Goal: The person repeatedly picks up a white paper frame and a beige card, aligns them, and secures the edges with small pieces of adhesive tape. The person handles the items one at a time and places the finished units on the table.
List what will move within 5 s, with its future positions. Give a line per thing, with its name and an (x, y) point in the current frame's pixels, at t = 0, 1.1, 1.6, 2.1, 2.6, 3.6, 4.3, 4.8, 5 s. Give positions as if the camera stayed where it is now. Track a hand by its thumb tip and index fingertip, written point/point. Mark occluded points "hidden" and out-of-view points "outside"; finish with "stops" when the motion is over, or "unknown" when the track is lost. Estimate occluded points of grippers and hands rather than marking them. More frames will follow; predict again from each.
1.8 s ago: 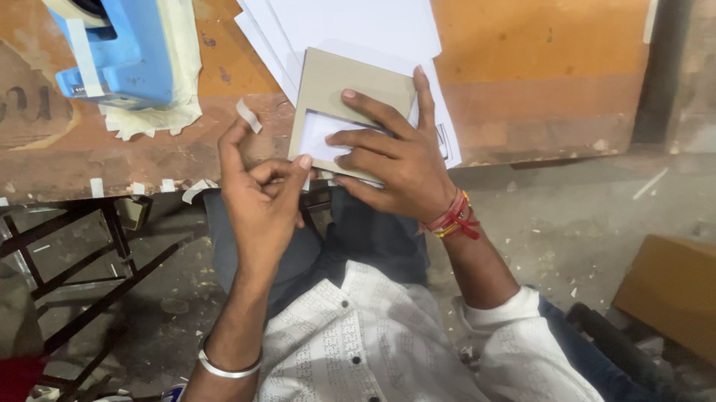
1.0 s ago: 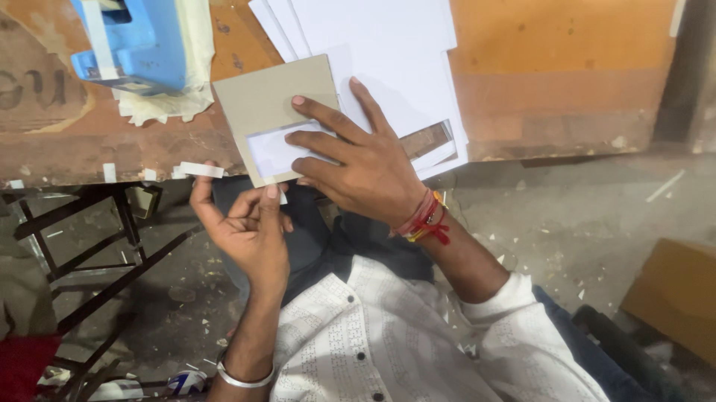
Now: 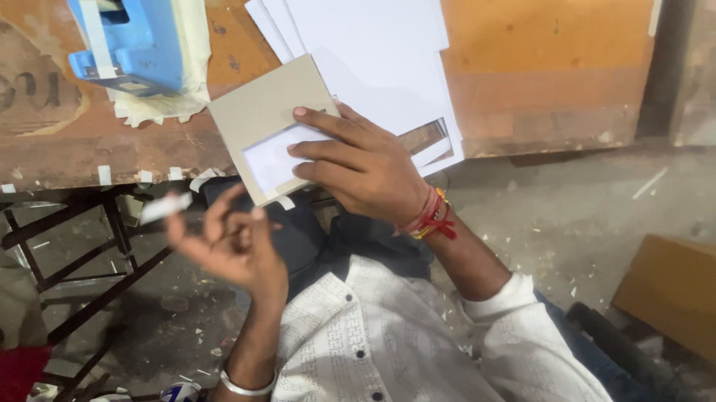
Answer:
beige card box with window: (277, 130) (390, 90) (376, 89) (380, 83) (368, 86) (365, 86) (364, 88) (270, 127) (264, 123)
short strip of masking tape: (166, 207) (254, 157) (279, 114) (323, 64) (279, 82) (244, 71) (261, 80) (163, 171) (165, 172)
short strip of masking tape: (285, 202) (336, 69) (321, 59) (333, 39) (323, 42) (330, 33) (328, 38) (216, 92) (210, 87)
left hand: (252, 199)/(165, 199) (323, 193)/(259, 159) (329, 148)/(274, 110) (338, 134)/(317, 79) (333, 143)/(279, 85) (323, 136)/(246, 81) (321, 135)/(265, 90) (240, 182)/(170, 172) (240, 180)/(172, 171)
right hand: (311, 176)/(307, 174) (346, 210)/(340, 195) (372, 174)/(393, 97) (370, 154)/(377, 60) (364, 153)/(381, 94) (357, 157)/(376, 101) (367, 160)/(376, 112) (301, 190)/(283, 151) (304, 182)/(285, 148)

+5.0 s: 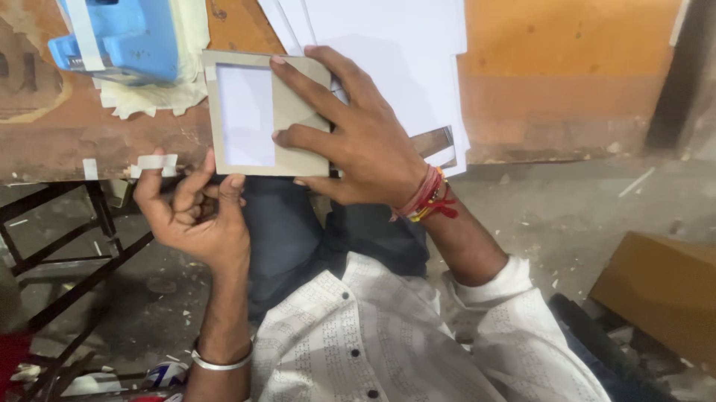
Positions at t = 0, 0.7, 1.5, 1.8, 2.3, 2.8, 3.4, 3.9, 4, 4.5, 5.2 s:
beige card box with window: (268, 114) (265, 113) (258, 218) (291, 280) (268, 187) (241, 164) (235, 146) (252, 172) (258, 169) (270, 182) (265, 116)
short strip of masking tape: (157, 162) (287, 181) (289, 264) (343, 298) (323, 223) (304, 174) (284, 122) (272, 151) (274, 146) (279, 158) (250, 60)
short strip of masking tape: (210, 73) (207, 74) (185, 172) (207, 238) hidden hidden hidden hidden hidden hidden hidden
left hand: (237, 172)/(165, 161) (287, 188)/(292, 197) (282, 251)/(264, 232) (283, 240)/(263, 211) (248, 222)/(180, 178) (217, 214)/(178, 203) (213, 210)/(174, 191) (230, 205)/(219, 177) (236, 206)/(227, 176) (254, 212)/(252, 185) (338, 234)/(351, 220)
right hand: (307, 176)/(290, 141) (305, 180)/(290, 144) (310, 274)/(287, 235) (352, 314)/(323, 269) (337, 223)/(336, 206) (330, 201)/(326, 178) (302, 198)/(284, 166) (305, 198)/(285, 192) (315, 193)/(291, 186) (318, 257)/(305, 213) (326, 187)/(320, 170)

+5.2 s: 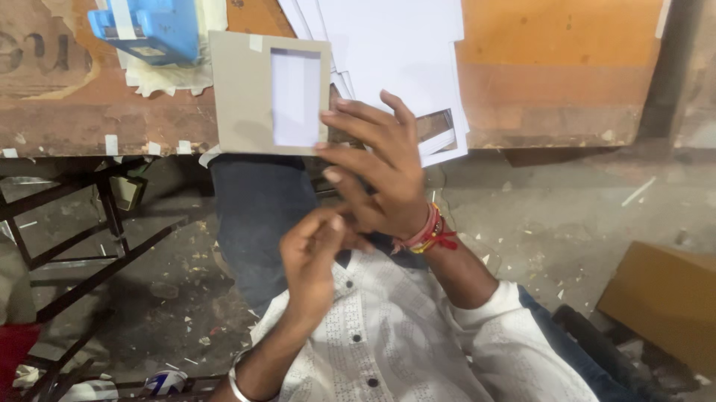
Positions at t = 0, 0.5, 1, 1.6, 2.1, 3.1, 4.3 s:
beige card box with window: (270, 94) (266, 99) (266, 95) (266, 112) (266, 102) (258, 104) (258, 115)
short strip of masking tape: (256, 44) (250, 48) (246, 46) (246, 63) (248, 52) (238, 54) (238, 66)
short strip of masking tape: hidden hidden hidden hidden hidden (109, 50) (246, 167)
left hand: (341, 221)/(354, 209) (257, 166)/(229, 139) (257, 156)/(226, 131) (253, 168)/(232, 160) (97, 46)/(89, 33) (113, 65)/(2, 54) (249, 170)/(180, 169)
right hand: (329, 171)/(322, 153) (277, 172)/(253, 88) (289, 159)/(297, 135) (309, 171)/(306, 141) (296, 166)/(302, 131) (304, 169)/(309, 135) (312, 168)/(312, 140)

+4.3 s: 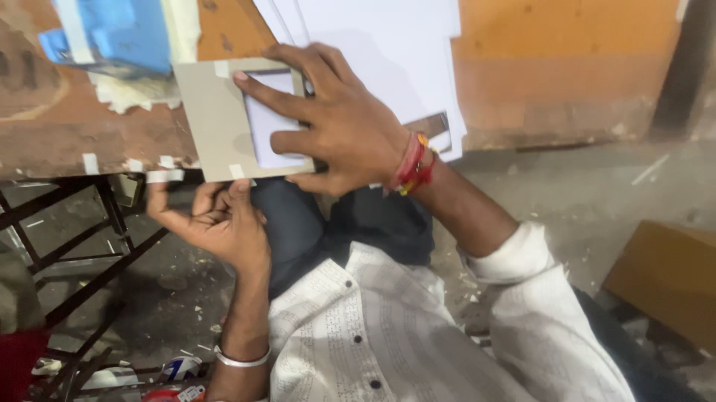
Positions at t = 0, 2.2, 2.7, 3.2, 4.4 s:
left hand: (241, 176)/(168, 178) (253, 82)/(233, 70) (268, 95)/(227, 54) (335, 238)/(320, 146) (345, 230)/(323, 174)

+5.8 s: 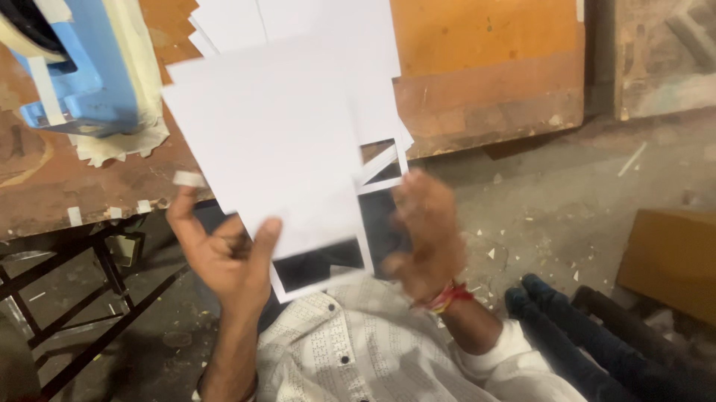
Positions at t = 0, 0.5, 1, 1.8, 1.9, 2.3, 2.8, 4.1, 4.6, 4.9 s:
white die-cut sheet with window: (274, 168) (335, 244) (328, 252) (321, 259) (311, 255) (262, 190) (206, 152) (226, 126) (218, 127) (218, 128)
short strip of masking tape: (189, 179) (275, 161) (236, 176) (226, 221) (186, 229) (153, 256) (137, 267) (235, 270) (172, 254) (170, 254)
left hand: (276, 214)/(203, 178) (309, 215)/(265, 165) (316, 221)/(244, 178) (280, 231)/(217, 211) (263, 232)/(193, 221) (244, 241)/(158, 249) (239, 230)/(134, 255) (247, 264)/(224, 252) (241, 234)/(164, 234) (240, 233)/(161, 235)
right hand: (386, 261)/(395, 202) (363, 222)/(367, 185) (347, 231)/(350, 204) (326, 226)/(333, 194) (324, 222)/(327, 193) (240, 192)/(234, 203) (229, 192)/(220, 203) (247, 205)/(218, 208) (255, 206)/(213, 200) (249, 210)/(208, 197)

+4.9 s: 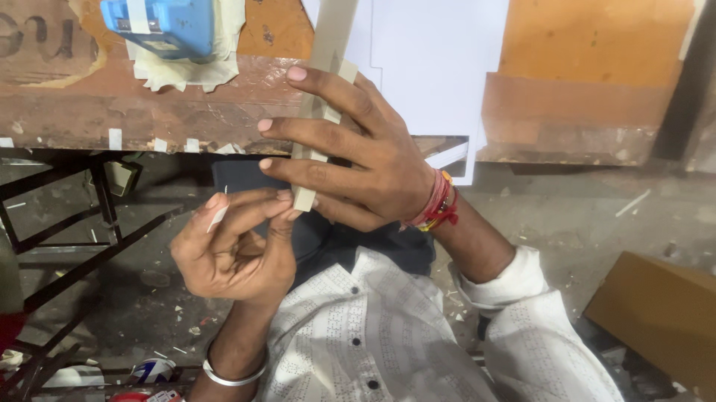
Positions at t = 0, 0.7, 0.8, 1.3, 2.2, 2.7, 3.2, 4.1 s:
white die-cut sheet with window: (320, 95) (320, 99) (317, 100) (319, 99) (325, 97) (253, 96) (303, 92) (309, 82)
short strip of masking tape: (217, 218) (245, 234) (282, 241) (299, 213) (307, 184) hidden hidden hidden
left hand: (290, 207)/(215, 197) (282, 225)/(250, 213) (287, 229)/(276, 222) (297, 211)/(299, 215) (305, 186)/(269, 175) (218, 173)/(194, 156) (304, 170)/(299, 145) (297, 189)/(288, 175)
right hand: (308, 186)/(271, 164) (308, 197)/(267, 170) (307, 200)/(268, 171) (306, 198)/(268, 171) (282, 186)/(271, 155) (334, 225)/(358, 138) (300, 209)/(282, 129) (300, 211)/(291, 133)

